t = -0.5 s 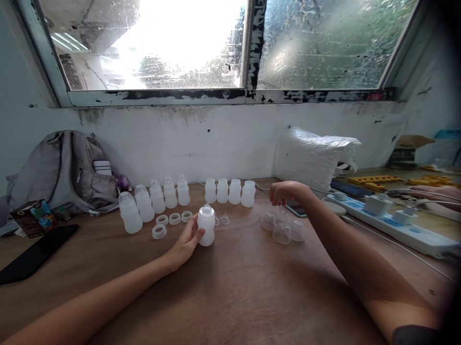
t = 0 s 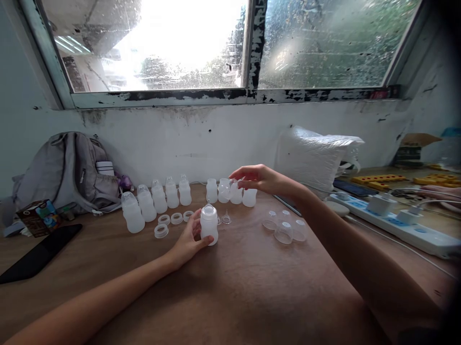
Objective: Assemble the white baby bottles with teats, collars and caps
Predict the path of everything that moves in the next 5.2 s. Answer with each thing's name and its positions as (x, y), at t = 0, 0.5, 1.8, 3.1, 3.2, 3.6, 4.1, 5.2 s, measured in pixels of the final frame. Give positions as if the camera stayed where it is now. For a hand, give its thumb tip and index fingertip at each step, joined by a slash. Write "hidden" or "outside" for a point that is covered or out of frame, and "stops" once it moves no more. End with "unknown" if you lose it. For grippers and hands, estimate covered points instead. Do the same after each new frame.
white baby bottle: (209, 228) (214, 234) (216, 238) (196, 189) (196, 190) stops
white collar with teat: (209, 210) (213, 215) (216, 219) hidden hidden hidden hidden hidden
clear bottle cap: (236, 186) (214, 203) (216, 212) (199, 172) (198, 175) (194, 179) stops
white collar ring: (188, 216) (188, 216) (188, 216) (188, 216) (188, 216) (188, 216) (188, 220) (211, 244)
left hand: (212, 236)/(202, 208) (217, 243)/(219, 224) (219, 250)/(220, 234) (214, 254)/(214, 237) (214, 253)/(213, 237) (212, 251)/(213, 237) (191, 225)/(190, 219) (211, 255)/(210, 237)
right hand: (239, 184)/(230, 180) (221, 195)/(209, 194) (212, 211)/(212, 210) (198, 166)/(198, 163) (195, 171)/(196, 166) (192, 177)/(192, 173) (193, 175)/(193, 167) (221, 252)/(211, 228)

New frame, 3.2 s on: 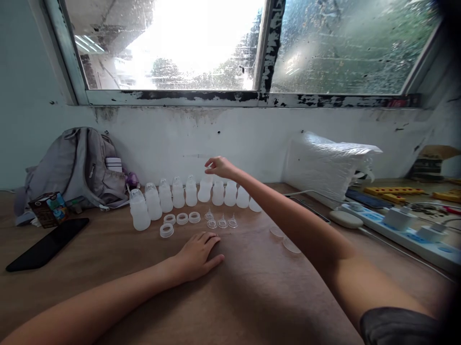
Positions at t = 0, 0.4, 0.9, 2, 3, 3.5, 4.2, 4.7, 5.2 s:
white collar ring: (194, 218) (194, 218) (195, 221) (220, 248) (223, 251) (216, 230) (214, 228) (216, 231) (218, 228)
clear silicone teat: (233, 222) (233, 222) (233, 222) hidden (222, 246) (211, 227) stops
left hand: (223, 257)/(222, 240) (221, 256)/(222, 240) (200, 227)/(198, 220) (221, 259)/(220, 241) (224, 246)/(225, 248) (209, 223)/(212, 224) (212, 227)/(214, 225) (215, 230)/(216, 228) (217, 232)/(218, 225)
right hand: (206, 171)/(206, 167) (201, 178)/(201, 174) (202, 176)/(203, 168) (230, 257)/(222, 232) (237, 257)/(223, 241) (220, 229)/(218, 226) (213, 226)/(218, 225) stops

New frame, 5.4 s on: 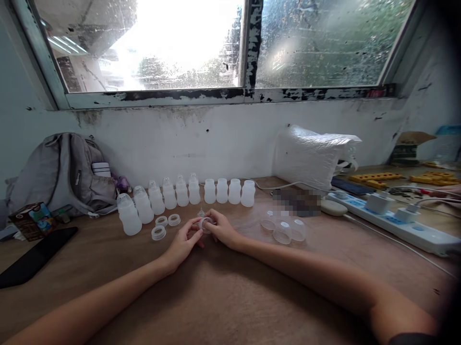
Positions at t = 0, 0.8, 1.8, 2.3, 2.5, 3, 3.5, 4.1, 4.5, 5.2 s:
white collar ring: (206, 225) (203, 226) (197, 226) (194, 225) (195, 225) (189, 221) (191, 222) (196, 222) (198, 224) (200, 227)
clear silicone teat: (203, 225) (199, 225) (192, 224) (189, 224) (189, 223) hidden hidden (190, 222) (191, 223) (193, 226)
white baby bottle: (210, 191) (210, 191) (204, 194) (208, 194) (213, 232) (212, 227) (213, 225) (215, 225) (217, 225) (220, 228)
left hand: (203, 230)/(204, 220) (197, 224)/(200, 219) (192, 221)/(194, 222) (190, 220)/(194, 222) (190, 220)/(194, 222) (184, 216)/(189, 222) (186, 217)/(188, 223) (191, 221)/(192, 216) (191, 222)/(189, 214) (193, 234)/(195, 218)
right hand: (205, 224)/(205, 222) (199, 233)/(199, 216) (206, 194)/(206, 188) (211, 189)/(213, 176) (214, 222)/(213, 204) (212, 241)/(211, 217) (221, 236)/(218, 218) (221, 234)/(220, 217) (222, 235)/(221, 217) (223, 224)/(224, 225)

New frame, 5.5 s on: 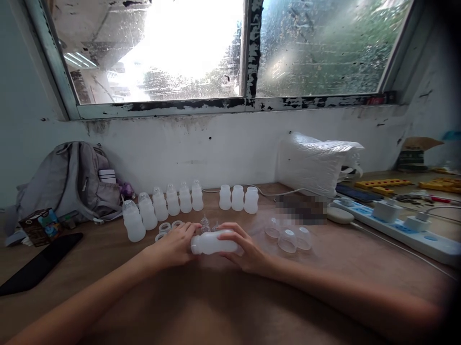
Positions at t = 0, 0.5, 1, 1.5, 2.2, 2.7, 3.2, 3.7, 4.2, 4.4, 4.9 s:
white collar ring: (195, 244) (192, 253) (193, 244) hidden hidden (198, 238) (204, 225) (205, 234) (206, 234) (205, 234) (202, 235)
clear silicone teat: hidden hidden hidden hidden hidden (191, 237) (202, 216) (205, 227) stops
white baby bottle: (216, 242) (212, 254) (215, 254) (217, 260) (217, 261) (218, 244) (209, 249) (206, 252) (207, 252) (205, 251) (203, 252)
clear bottle cap: (287, 241) (287, 241) (287, 241) (287, 241) (287, 241) (287, 241) (287, 241) (287, 241) (285, 241) (271, 234) (196, 219)
left hand: (200, 259)/(204, 230) (196, 267)/(197, 258) (189, 243)/(195, 239) (193, 260)/(194, 255) (195, 262)/(193, 258) (201, 247)/(196, 225) (207, 244)/(210, 233) (215, 266)/(213, 241) (215, 269)/(211, 242) (215, 269)/(211, 241) (215, 268)/(211, 245)
right hand: (225, 253)/(219, 240) (226, 267)/(217, 260) (218, 246)/(215, 255) (226, 275)/(215, 250) (217, 264)/(224, 267) (227, 235)/(225, 245) (213, 260)/(204, 237) (223, 241)/(217, 237) (278, 236)/(281, 233) (268, 232)/(268, 229) (201, 215)/(194, 204)

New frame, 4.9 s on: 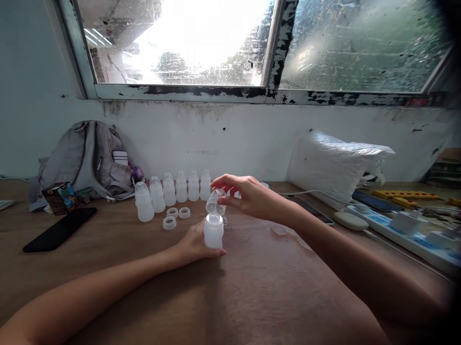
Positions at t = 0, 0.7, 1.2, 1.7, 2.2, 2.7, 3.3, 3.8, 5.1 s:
white baby bottle: (213, 237) (214, 235) (215, 235) (215, 235) (215, 233) (220, 192) stops
clear bottle cap: (216, 202) (217, 212) (217, 213) (218, 212) (217, 210) (224, 174) stops
white collar ring: (184, 212) (184, 212) (184, 212) (184, 212) (184, 212) (184, 212) (184, 212) (184, 212) (202, 227)
left hand: (225, 253)/(221, 232) (226, 252)/(224, 231) (226, 252)/(224, 233) (226, 251)/(224, 233) (226, 251)/(222, 230) (216, 237)/(217, 221) (218, 244)/(222, 241) (218, 244)/(222, 241) (210, 232)/(210, 217)
right hand: (219, 200)/(211, 189) (217, 215)/(212, 210) (212, 219)/(214, 211) (213, 218)/(214, 211) (215, 215)/(214, 208) (226, 170)/(221, 167) (222, 173)/(220, 168) (220, 173)/(219, 168) (229, 223)/(221, 218)

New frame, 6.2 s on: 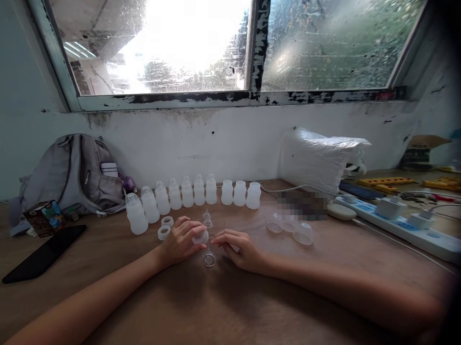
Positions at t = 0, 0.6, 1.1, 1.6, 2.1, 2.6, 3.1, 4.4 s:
white collar ring: (201, 236) (209, 254) (212, 254) (213, 244) (219, 238) (220, 241) (223, 237) (205, 229)
clear silicone teat: (209, 257) (210, 253) (212, 248) (210, 240) (215, 237) (216, 240) (218, 236) (201, 225)
left hand: (203, 246)/(206, 230) (218, 266)/(214, 250) (212, 240)/(209, 245) (211, 231)/(210, 234) (217, 246)/(219, 235) (218, 249)/(218, 240) (213, 233)/(217, 229) (201, 222)/(202, 227)
right hand: (224, 245)/(211, 246) (228, 237)/(221, 239) (226, 238)/(219, 238) (217, 244)/(217, 239) (222, 237)/(224, 234) (223, 238)/(224, 235) (224, 237)/(220, 230) (223, 188)/(228, 175)

